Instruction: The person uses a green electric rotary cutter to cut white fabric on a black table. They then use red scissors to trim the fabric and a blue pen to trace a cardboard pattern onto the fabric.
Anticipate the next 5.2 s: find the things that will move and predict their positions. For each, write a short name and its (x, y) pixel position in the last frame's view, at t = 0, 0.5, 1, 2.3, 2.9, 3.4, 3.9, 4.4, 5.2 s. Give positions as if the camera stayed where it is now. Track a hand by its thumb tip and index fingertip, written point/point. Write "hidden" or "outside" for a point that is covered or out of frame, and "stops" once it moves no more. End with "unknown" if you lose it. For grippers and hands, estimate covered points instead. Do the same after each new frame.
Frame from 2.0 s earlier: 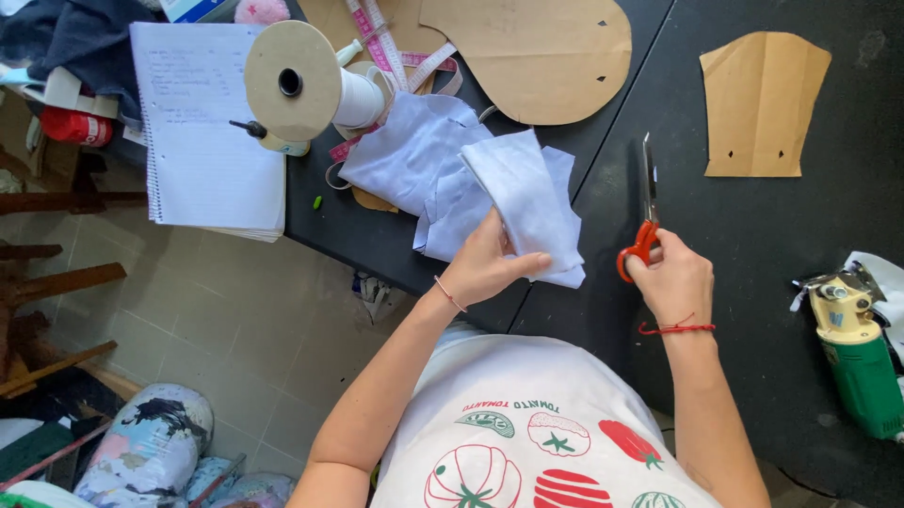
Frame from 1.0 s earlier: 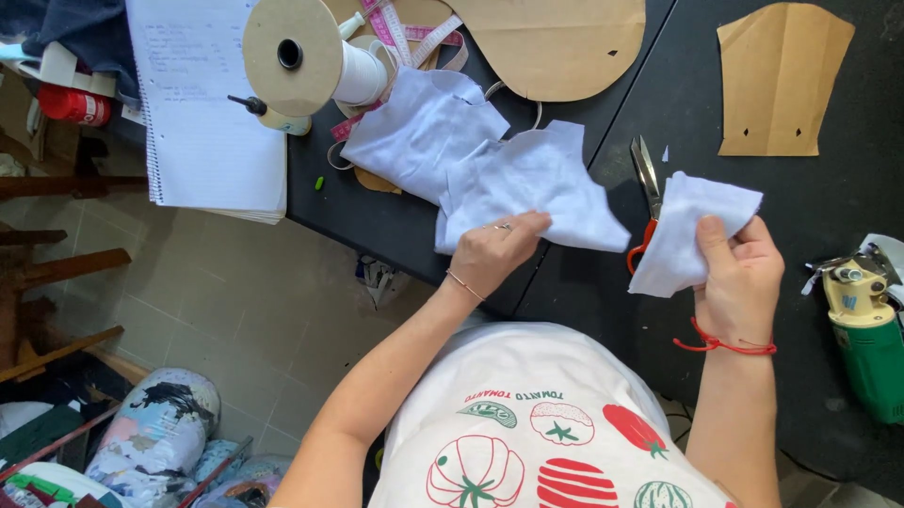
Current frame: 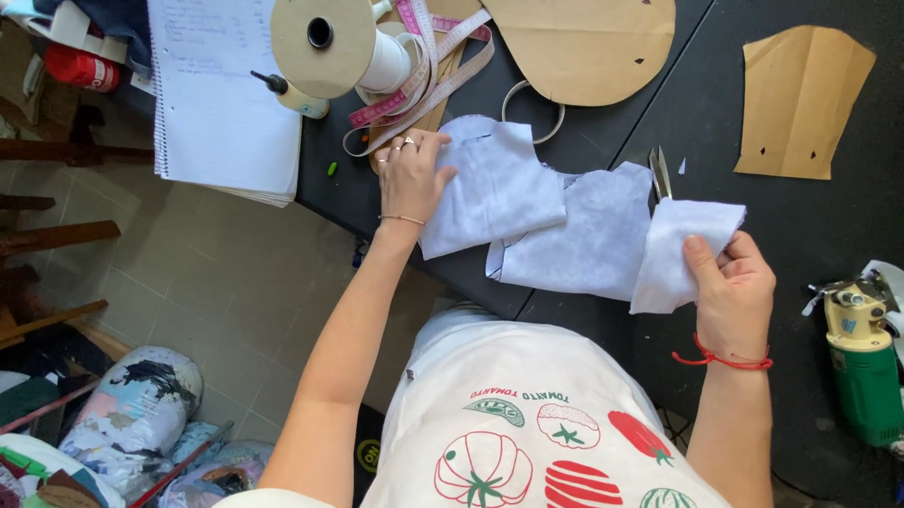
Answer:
small folded white fabric piece: (681, 254) (680, 262) (684, 270) (497, 186) hidden hidden hidden hidden hidden
white fabric piece with pen marks: (492, 186) (487, 188) (489, 229) (493, 221) (462, 186) stops
green electric rotary cutter: (862, 363) (862, 363) (862, 363) (862, 363) (861, 342) (790, 329) (789, 372) stops
small cardboard sleeve pattern: (799, 103) (799, 103) (799, 103) (799, 103) (799, 103) (853, 99) outside outside hidden
left hand: (451, 172)/(446, 142) (442, 186)/(433, 182) (488, 284)/(484, 280) (496, 250)/(482, 240) (650, 222)/(672, 203) (794, 138)/(800, 49) outside outside outside
right hand: (689, 241)/(701, 224) (685, 251)/(695, 234) (689, 256)/(697, 241) (632, 246)/(620, 224) (835, 377)/outside (748, 352)/(809, 352) outside outside outside

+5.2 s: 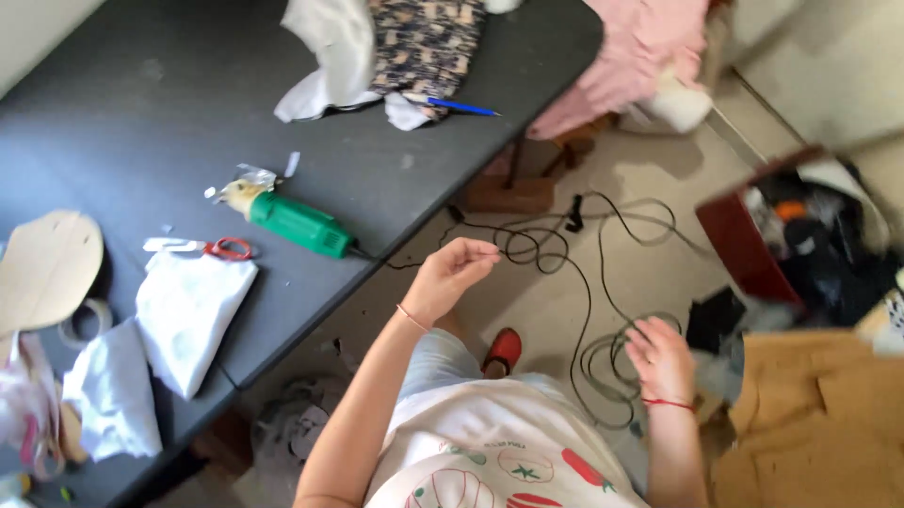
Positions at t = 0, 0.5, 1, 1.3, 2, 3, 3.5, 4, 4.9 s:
blue pen: (452, 104) (446, 109) (489, 69) (487, 8) outside outside hidden hidden outside
dark printed fabric with white reverse: (395, 54) (418, 0) (359, 0) outside outside (358, 38) outside outside (407, 49)
left hand: (490, 264)/(494, 248) (382, 60)/(365, 48) (211, 16)/(203, 9) (227, 46)/(192, 19) (197, 76)/(215, 81) (353, 155)/(354, 156) outside (268, 76)/(271, 44) (362, 200)/(355, 207)
right hand: (656, 328)/(650, 321) (456, 128)/(447, 111) (502, 52)/(489, 47) outside outside outside unknown

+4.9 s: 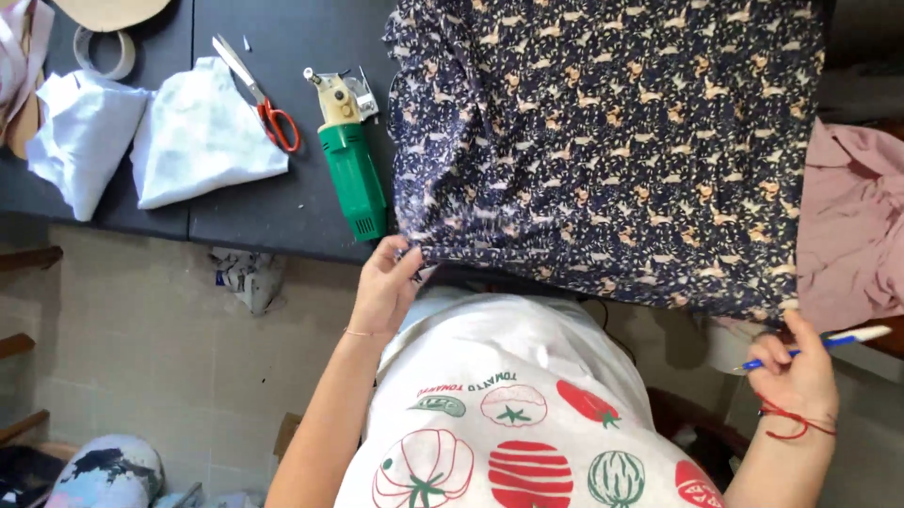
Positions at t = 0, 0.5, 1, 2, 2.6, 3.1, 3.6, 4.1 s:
green electric rotary cutter: (349, 158) (349, 158) (349, 158) (276, 88) (293, 123) stops
blue pen: (826, 343) (869, 385) outside (697, 217) (794, 207) (797, 187) (870, 165) hidden
dark printed fabric with white reverse: (600, 148) (599, 168) (607, 79) (597, 72) (593, 70) (593, 58) (604, 36) outside
left hand: (416, 253)/(406, 249) (416, 299)/(419, 288) (379, 58)/(383, 45) (307, 135)/(300, 98) (362, 193)/(362, 182) (385, 151)/(383, 156) (346, 105)/(348, 115) (258, 6)/outside
right hand: (789, 313)/(796, 338) (805, 367)/(814, 356) (887, 96)/(901, 88) (683, 205)/(673, 211) (773, 211)/(783, 222) (778, 181)/(744, 209) (840, 143)/(843, 151) unknown

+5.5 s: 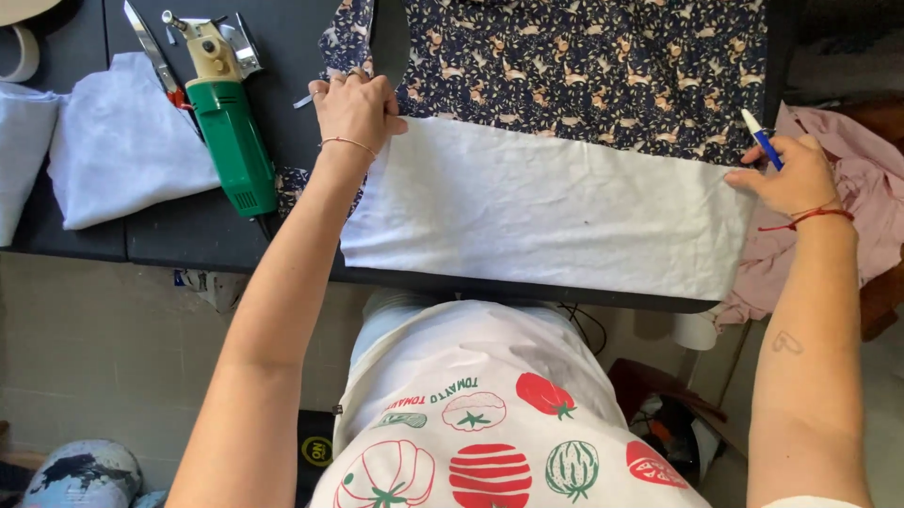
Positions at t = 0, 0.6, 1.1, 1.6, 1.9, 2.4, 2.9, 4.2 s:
blue pen: (763, 141) (822, 106) (775, 77) (791, 162) (783, 151) (808, 185) hidden (427, 180)
dark printed fabric with white reverse: (558, 148) (566, 144) (573, 141) (565, 144) (569, 135) (569, 148) (565, 134) (540, 78)
left hand: (400, 125)/(392, 115) (441, 86)/(447, 38) (470, 73)/(470, 28) (403, 115)/(393, 97) (399, 116)/(394, 112) (385, 184)/(373, 186) (346, 134)/(334, 141) (422, 215)/(385, 174)
right hand: (733, 173)/(751, 161) (807, 115)/(816, 117) (778, 95)/(783, 104) (766, 185)/(774, 171) (760, 182)/(771, 172) (787, 210)/(791, 199) unknown

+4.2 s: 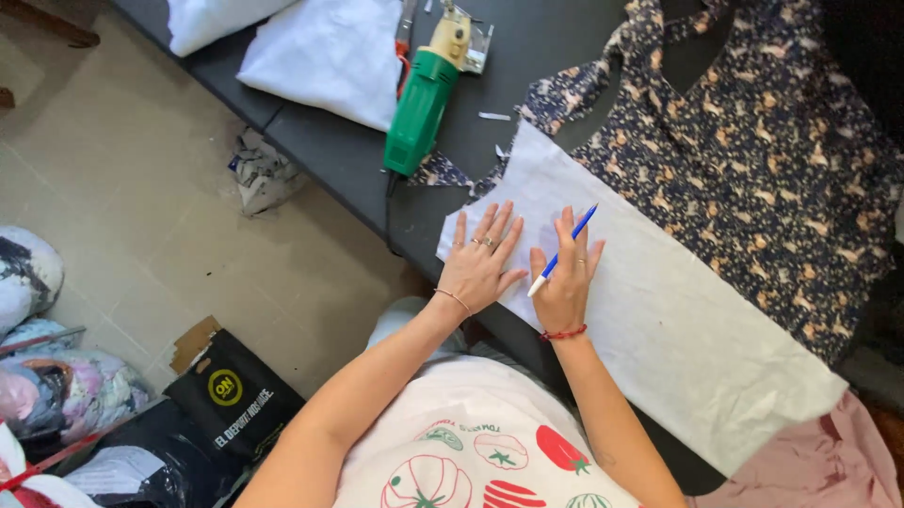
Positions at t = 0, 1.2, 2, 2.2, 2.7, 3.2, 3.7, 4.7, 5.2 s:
rounded cardboard pattern: hidden (569, 193) (583, 309) (589, 287) (591, 261) (565, 253) (559, 257) (558, 248) (560, 247)
blue pen: (562, 250) (668, 315) (709, 369) (701, 373) (683, 352) (658, 321) (650, 327) (642, 322) (639, 317)
left hand: (528, 270)/(526, 221) (517, 268)/(527, 274) (478, 191)/(505, 224) (482, 262)/(489, 254) (464, 207)/(473, 224) (464, 234)/(465, 229) (448, 240)/(448, 217) (481, 237)/(478, 238) (497, 271)/(510, 268)
right hand: (539, 248)/(555, 223) (668, 284)/(661, 271) (686, 349)/(685, 347) (683, 342)/(685, 351) (663, 326)/(667, 334) (632, 304)/(654, 299) (625, 307)/(647, 303) (619, 303)/(639, 299) (621, 302)/(632, 295)

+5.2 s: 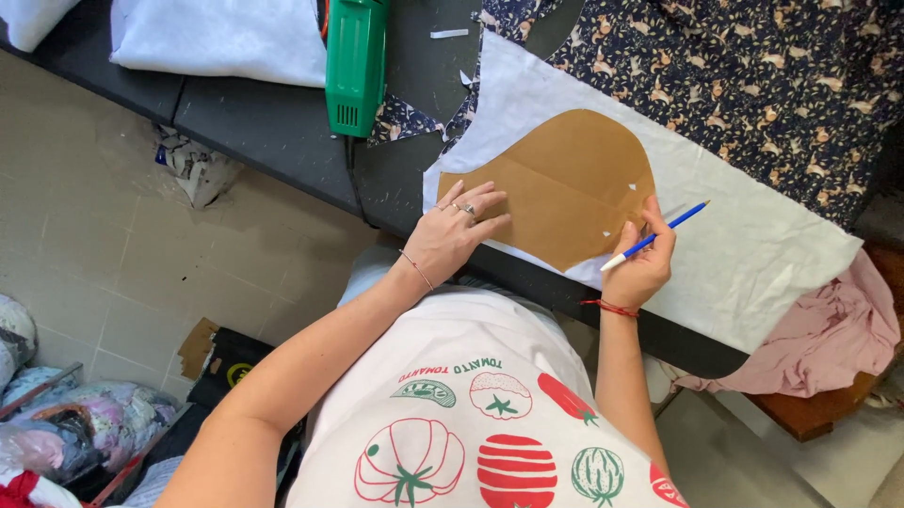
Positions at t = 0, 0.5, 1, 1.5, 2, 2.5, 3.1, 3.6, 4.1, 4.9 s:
blue pen: (655, 236) (655, 230) (507, 165) (483, 144) (509, 171) (608, 112) (681, 137) (674, 147) (696, 182) (611, 318)
left hand: (493, 224)/(507, 217) (490, 224)/(504, 215) (488, 223)/(495, 216) (480, 218)/(480, 220) (485, 214)/(486, 215) (488, 206)/(497, 208) (583, 193)/(594, 187) (581, 215)/(622, 184) (573, 230)/(624, 188) (561, 265)/(639, 204)
right hand: (633, 224)/(645, 215) (629, 219)/(642, 208) (465, 190)/(466, 179) (449, 163)/(450, 160) (476, 172)/(475, 166) (566, 116)/(568, 114) (644, 124)/(648, 124) (644, 131)/(650, 128) (665, 160)/(675, 157) (603, 289)/(611, 286)

